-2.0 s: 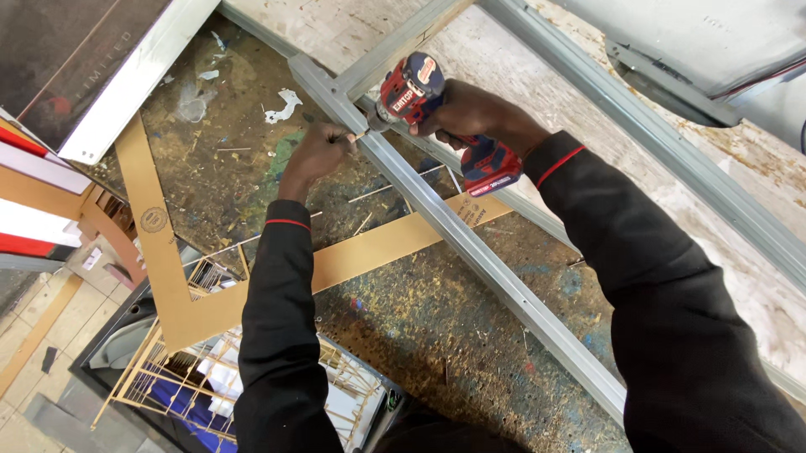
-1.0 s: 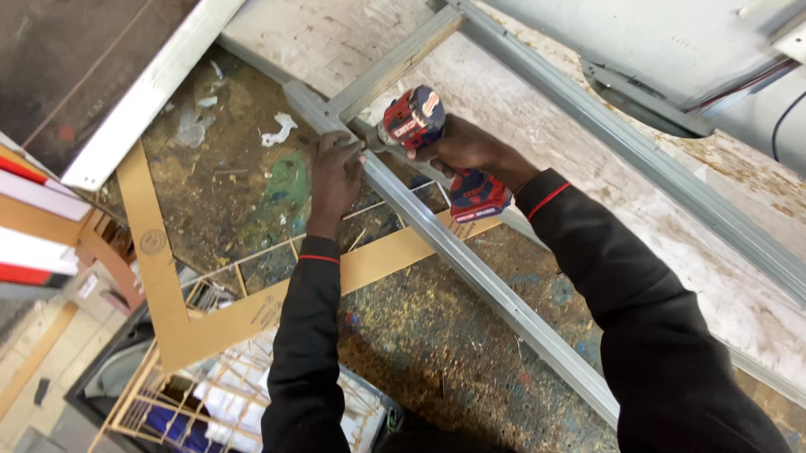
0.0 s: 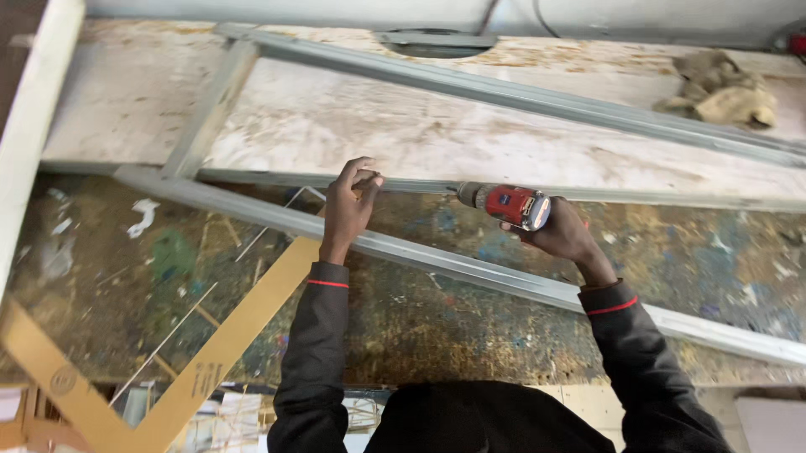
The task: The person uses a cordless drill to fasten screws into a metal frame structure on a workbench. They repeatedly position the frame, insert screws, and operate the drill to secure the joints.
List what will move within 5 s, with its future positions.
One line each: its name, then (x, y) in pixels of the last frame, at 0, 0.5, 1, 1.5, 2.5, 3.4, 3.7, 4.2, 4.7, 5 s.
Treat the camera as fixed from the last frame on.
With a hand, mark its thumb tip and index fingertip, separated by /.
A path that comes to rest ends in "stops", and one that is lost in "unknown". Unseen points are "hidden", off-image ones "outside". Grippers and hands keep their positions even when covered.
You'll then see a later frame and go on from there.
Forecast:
red and blue cordless drill: (510, 205) (708, 244) (777, 251) (716, 258) (235, 147) (178, 151) (156, 151) stops
left hand: (377, 179)/(376, 164) (594, 204)/(590, 201) (716, 198)/(721, 187) (610, 200)/(605, 198) (257, 187)/(252, 191) (245, 174)/(247, 189) (247, 170)/(248, 186) (211, 184)/(161, 197) (210, 184)/(168, 188) (208, 183)/(173, 186)
right hand: (505, 236)/(512, 217) (679, 253)/(691, 252) (735, 246)/(741, 250) (685, 257)/(691, 260) (228, 179)/(252, 172) (185, 172)/(208, 161) (177, 177)/(196, 169) (174, 175)/(195, 164) (177, 174)/(199, 161) (183, 173)/(204, 162)

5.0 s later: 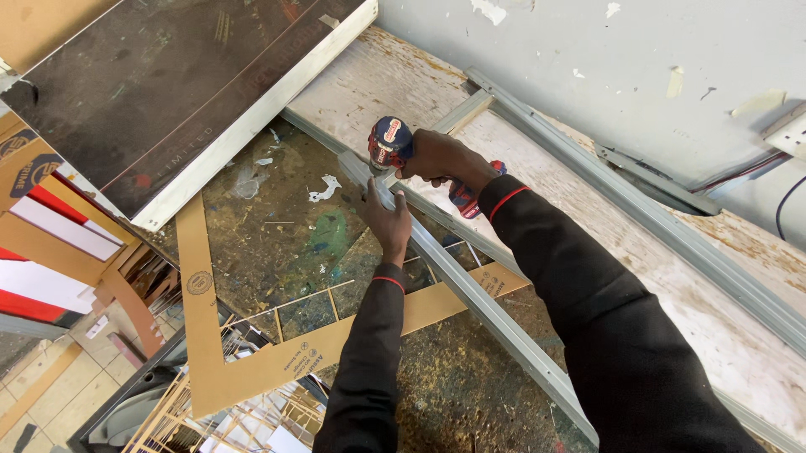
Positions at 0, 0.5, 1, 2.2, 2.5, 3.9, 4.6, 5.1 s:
red and blue cordless drill: (394, 148) (412, 157) (480, 192) outside outside outside outside (712, 296)
left hand: (396, 190)/(369, 175) (377, 181)/(373, 172) (400, 176)/(401, 172) (737, 353)/(736, 348) outside outside (744, 388)/(747, 387) (530, 217)/(535, 213)
right hand: (396, 177)/(416, 177) (409, 185)/(427, 189) (469, 213)/(486, 209) outside outside outside outside (682, 302)/(700, 317)

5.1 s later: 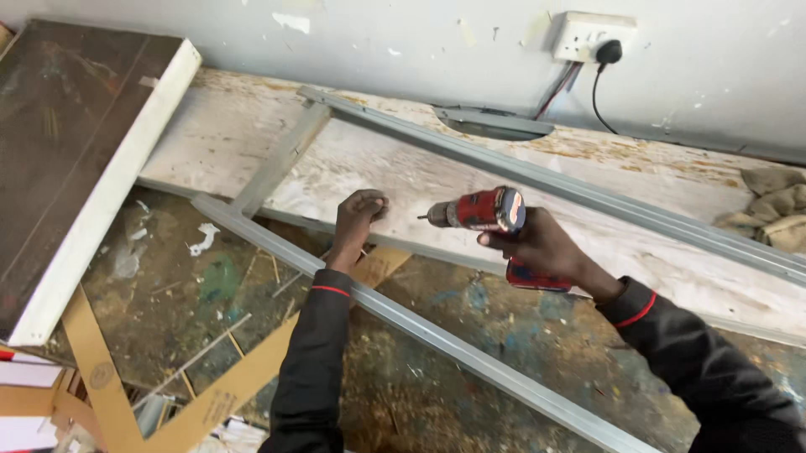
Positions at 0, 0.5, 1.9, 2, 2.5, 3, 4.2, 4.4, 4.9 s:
red and blue cordless drill: (494, 216) (379, 72) (361, 76) stops
left hand: (378, 197)/(384, 190) (357, 125)/(353, 121) (357, 119)/(324, 106) (357, 119)/(325, 106) (358, 117)/(324, 104) (359, 118)/(325, 104) (356, 116)/(323, 103) (358, 115)/(324, 104) (352, 117)/(324, 100)
right hand: (472, 231)/(494, 238) (365, 92)/(380, 98) (352, 96)/(369, 99) (353, 96)/(371, 99) (354, 95)/(372, 97) stops

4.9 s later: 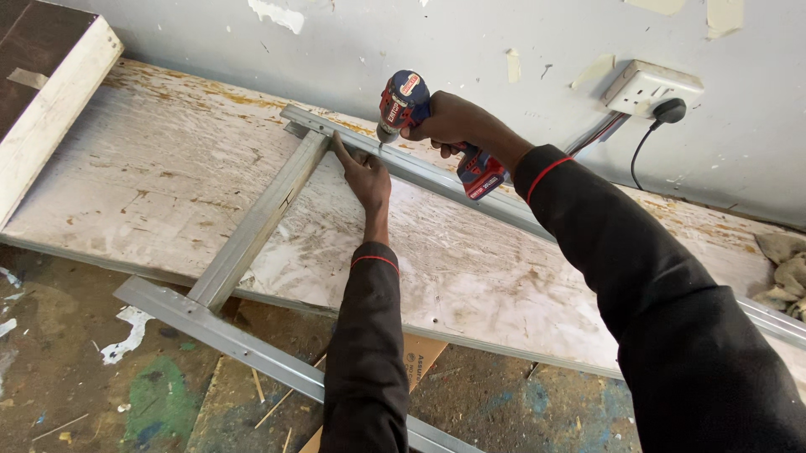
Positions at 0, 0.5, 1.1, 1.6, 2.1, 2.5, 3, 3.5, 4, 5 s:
red and blue cordless drill: (413, 111) (411, 112) (414, 111) (415, 111) (415, 111) (416, 109) (416, 116) (448, 177) (553, 282) (564, 286)
left hand: (368, 157)/(333, 133) (372, 160)/(338, 131) (373, 158)/(332, 130) (373, 156)/(330, 130) (373, 154)/(331, 129) (372, 156)/(333, 127) (375, 159)/(361, 131) (368, 157)/(352, 135) (262, 365)/(266, 345) (245, 414)/(242, 407)
right hand: (402, 137)/(426, 143) (403, 137)/(427, 144) (407, 135)/(425, 138) (407, 136)/(424, 137) (407, 136)/(424, 138) (410, 136)/(426, 137) (408, 141)/(424, 142) (439, 208)/(456, 194) (509, 303)/(515, 300) (524, 294)/(529, 287)

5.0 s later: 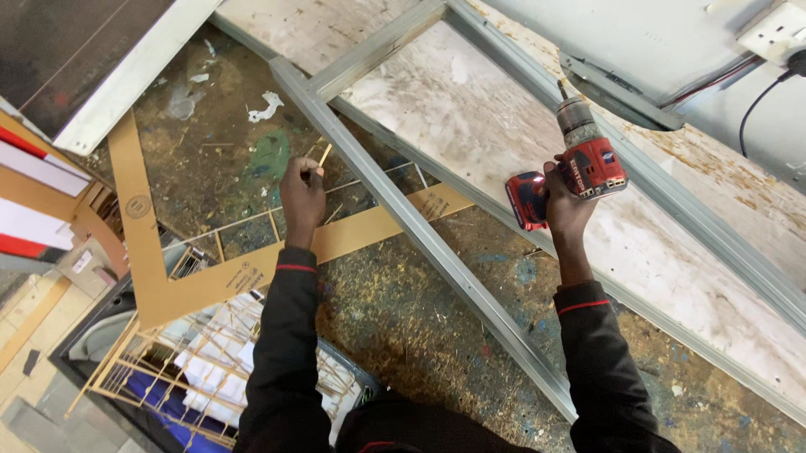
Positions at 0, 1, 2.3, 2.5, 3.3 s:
red and blue cordless drill: (582, 166) (567, 165) (572, 166) (582, 167) (579, 197)
small pale wooden stick: (325, 155) hidden (448, 66) (456, 46) (477, 31)
left hand: (316, 167)/(315, 162) (507, 185)/(513, 179) (447, 84)/(448, 78) (453, 59)/(453, 55) (475, 32)/(480, 29)
right hand: (544, 163)/(552, 158) (534, 176)/(547, 155) (534, 175)/(533, 170) (543, 170)/(554, 158) (539, 196)/(545, 196)

